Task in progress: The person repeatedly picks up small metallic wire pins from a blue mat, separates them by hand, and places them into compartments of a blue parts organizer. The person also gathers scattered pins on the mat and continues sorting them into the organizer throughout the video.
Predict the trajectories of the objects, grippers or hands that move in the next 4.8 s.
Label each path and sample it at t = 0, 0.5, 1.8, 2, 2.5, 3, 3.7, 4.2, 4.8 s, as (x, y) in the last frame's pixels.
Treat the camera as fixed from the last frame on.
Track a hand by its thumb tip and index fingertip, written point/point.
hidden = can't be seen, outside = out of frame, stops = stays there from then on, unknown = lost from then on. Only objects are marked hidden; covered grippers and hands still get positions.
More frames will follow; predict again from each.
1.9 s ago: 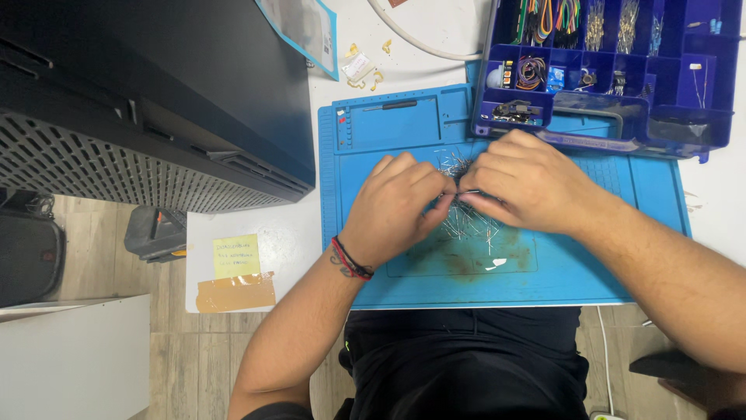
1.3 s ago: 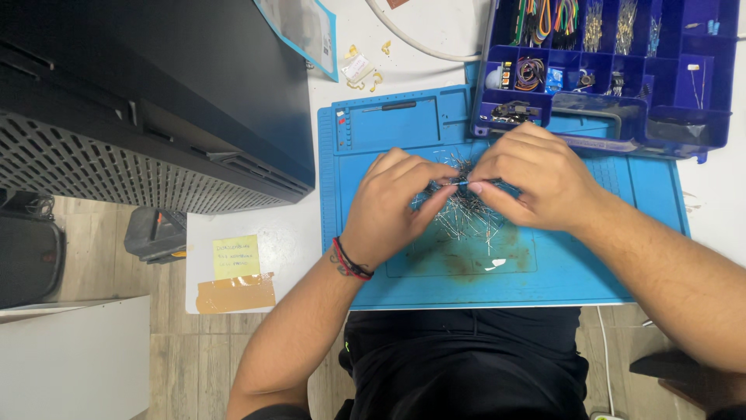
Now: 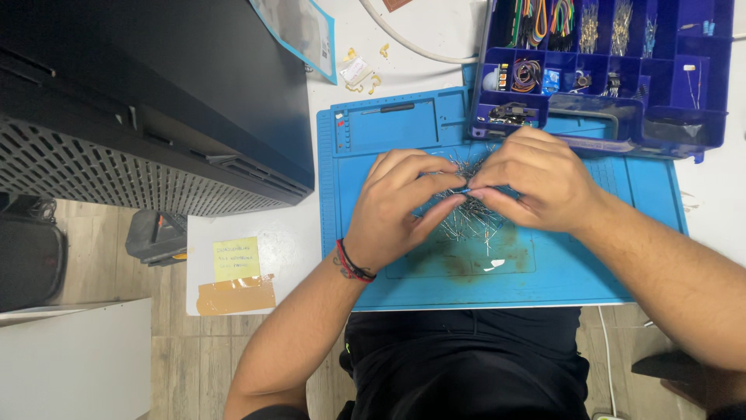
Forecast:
left hand: (459, 196)/(464, 181) (456, 195)/(456, 193) (453, 185)/(457, 175) (456, 187)/(463, 179) (454, 185)/(460, 178) (447, 180)/(453, 179) (456, 187)/(456, 172) (455, 183)/(441, 154) (422, 185)/(427, 155)
right hand: (470, 187)/(469, 187) (466, 188)/(473, 190) (468, 185)/(475, 171) (465, 180)/(468, 173) (473, 168)/(473, 174) (468, 180)/(468, 178) (473, 180)/(476, 179) (696, 8)/(698, 3) (589, 79)/(584, 54)

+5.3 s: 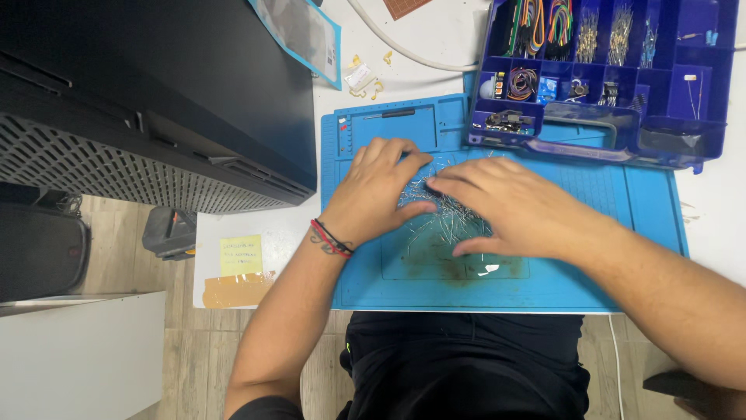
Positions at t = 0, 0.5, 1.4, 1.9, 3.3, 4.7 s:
left hand: (430, 206)/(427, 161) (402, 184)/(419, 177) (389, 160)/(393, 155) (393, 194)/(399, 194) (390, 199)/(387, 198) (442, 175)/(442, 169)
right hand: (456, 259)/(431, 184) (449, 216)/(433, 169) unknown

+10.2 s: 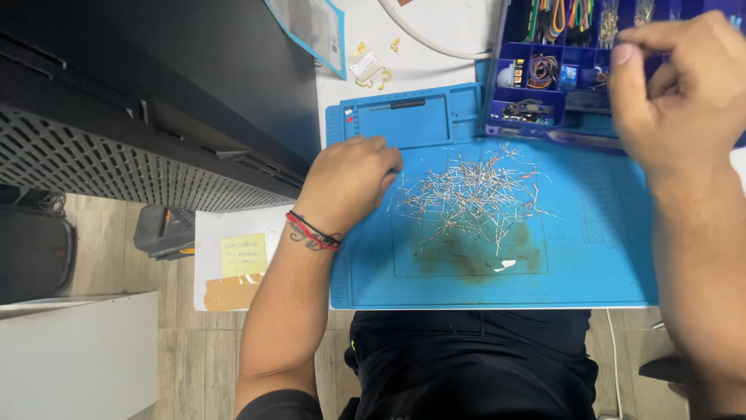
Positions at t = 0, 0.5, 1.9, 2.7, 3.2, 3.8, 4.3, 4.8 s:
thin metal wire pin: hidden hidden (463, 177) (478, 175) (478, 174) (483, 183) (489, 180) (487, 167)
left hand: (392, 172)/(390, 174) (380, 186)/(390, 195) (449, 178)/(458, 175) (466, 173)/(474, 169) (464, 174)/(470, 170) (474, 183)/(476, 180) (487, 188)/(483, 178) (477, 173)/(483, 163)
right hand: (634, 38)/(631, 44) (555, 98)/(553, 103) (468, 196)/(473, 177) (482, 170)/(483, 173) (487, 168)/(489, 170) (486, 179)/(493, 180) (485, 176)/(490, 177) (491, 163)/(496, 157)

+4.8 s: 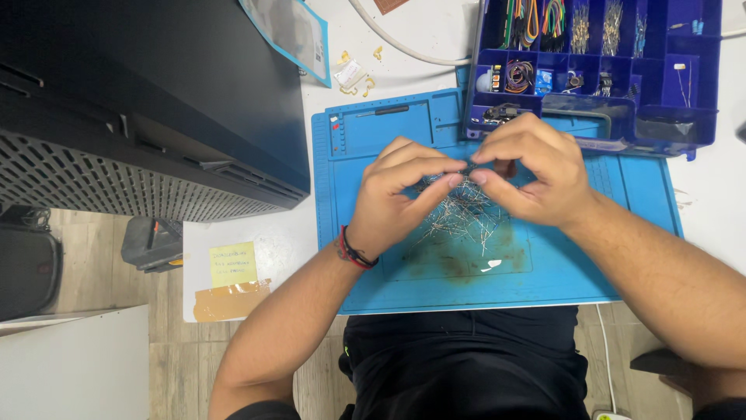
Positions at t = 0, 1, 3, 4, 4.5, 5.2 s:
left hand: (458, 177)/(463, 167) (460, 181)/(464, 178) (413, 168)/(452, 152) (417, 159)/(431, 155) (431, 200)/(438, 177) (448, 191)/(447, 181)
right hand: (471, 166)/(475, 161) (464, 168)/(473, 170) outside (517, 254)/(525, 243) (460, 213)/(461, 181) (467, 179)/(468, 175)

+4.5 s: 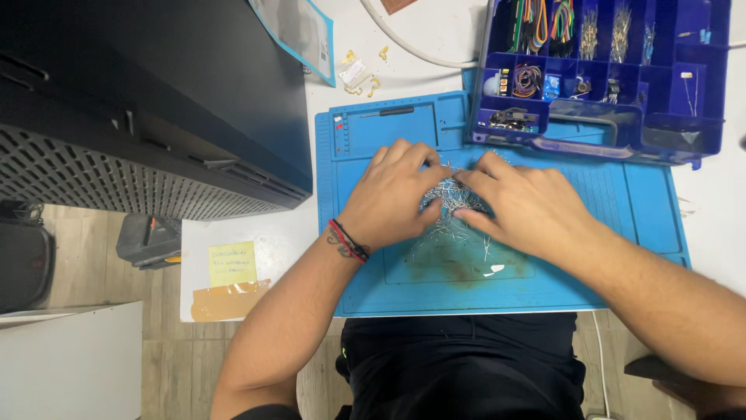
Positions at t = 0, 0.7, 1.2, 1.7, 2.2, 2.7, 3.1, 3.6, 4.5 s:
left hand: (435, 203)/(443, 179) (455, 194)/(453, 184) (469, 183)/(471, 172) (467, 179)/(464, 172) (468, 188)/(470, 187) (462, 184)/(467, 180) (458, 184)/(461, 179) (459, 185)/(461, 187) (467, 196)/(470, 193)
right hand: (464, 216)/(466, 184) (473, 182)/(474, 178) (483, 171)/(484, 170) (473, 180)/(480, 176) (482, 171)/(478, 171) (475, 177)/(470, 179) (477, 172)/(472, 171) (473, 176)/(466, 180) (478, 176)/(469, 182)

